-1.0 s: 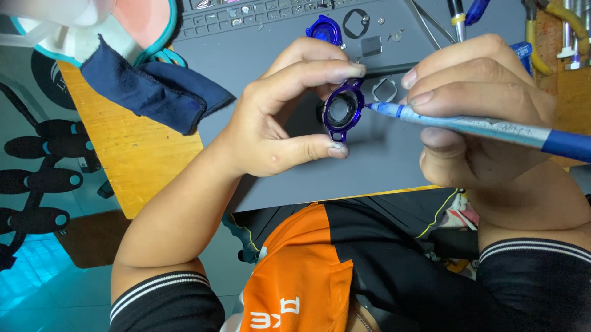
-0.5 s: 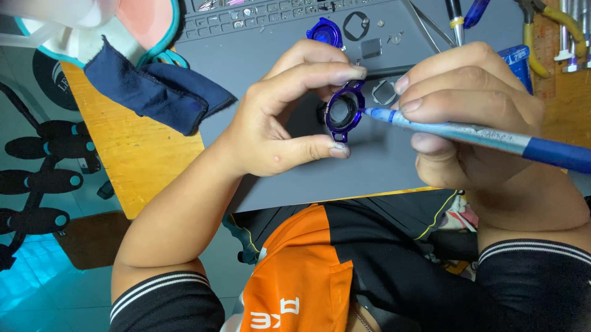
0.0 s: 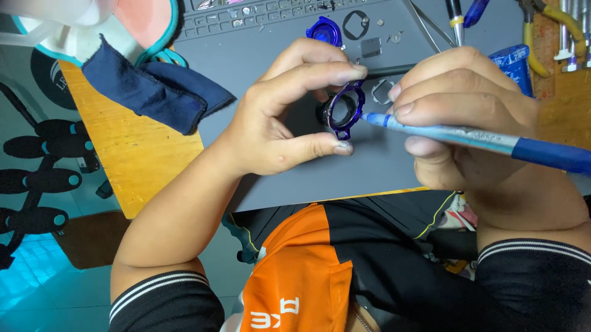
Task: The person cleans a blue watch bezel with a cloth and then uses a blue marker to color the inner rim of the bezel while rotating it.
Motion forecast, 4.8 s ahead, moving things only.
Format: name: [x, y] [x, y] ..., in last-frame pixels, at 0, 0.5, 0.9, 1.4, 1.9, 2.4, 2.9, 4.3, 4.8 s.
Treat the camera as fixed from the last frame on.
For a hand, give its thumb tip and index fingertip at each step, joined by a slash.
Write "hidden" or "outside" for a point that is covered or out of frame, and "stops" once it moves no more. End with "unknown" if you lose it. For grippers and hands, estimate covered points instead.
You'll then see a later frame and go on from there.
blue and silver marker: [480, 140] [481, 137] [474, 141] [479, 140] [475, 146] [473, 140] [481, 127] hidden hidden
left hand: [349, 146]/[358, 72] [350, 145]/[356, 72] [353, 145]/[360, 73] [347, 140]/[349, 65] [346, 138]/[349, 63] [347, 140]/[349, 65] [348, 145]/[350, 67] [353, 130]/[349, 128] [335, 133]/[346, 124]
right hand: [409, 139]/[403, 114] [417, 138]/[407, 112] [408, 148]/[392, 123] [415, 136]/[409, 115] [413, 143]/[400, 120] [415, 136]/[411, 114] [427, 124]/[424, 95] unknown

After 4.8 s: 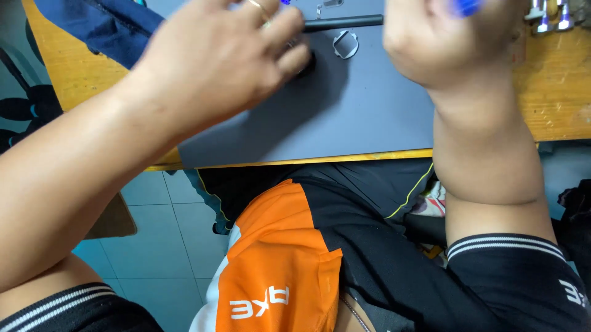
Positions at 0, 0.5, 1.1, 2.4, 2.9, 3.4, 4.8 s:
blue watch bezel: hidden [205, 62] [273, 188] [237, 241] [244, 243] [240, 219] [157, 70]
blue and silver marker: hidden [364, 2] [285, 120] [232, 169] [236, 175] [357, 122] hidden
blue marker cap: outside outside outside [287, 48] [268, 98] [425, 83] hidden
left hand: [277, 56]/[290, 49] [224, 96]/[197, 25] [271, 222]/[284, 167] [249, 268]/[240, 220] [258, 269]/[248, 223] [252, 239]/[240, 194] [174, 96]/[151, 52]

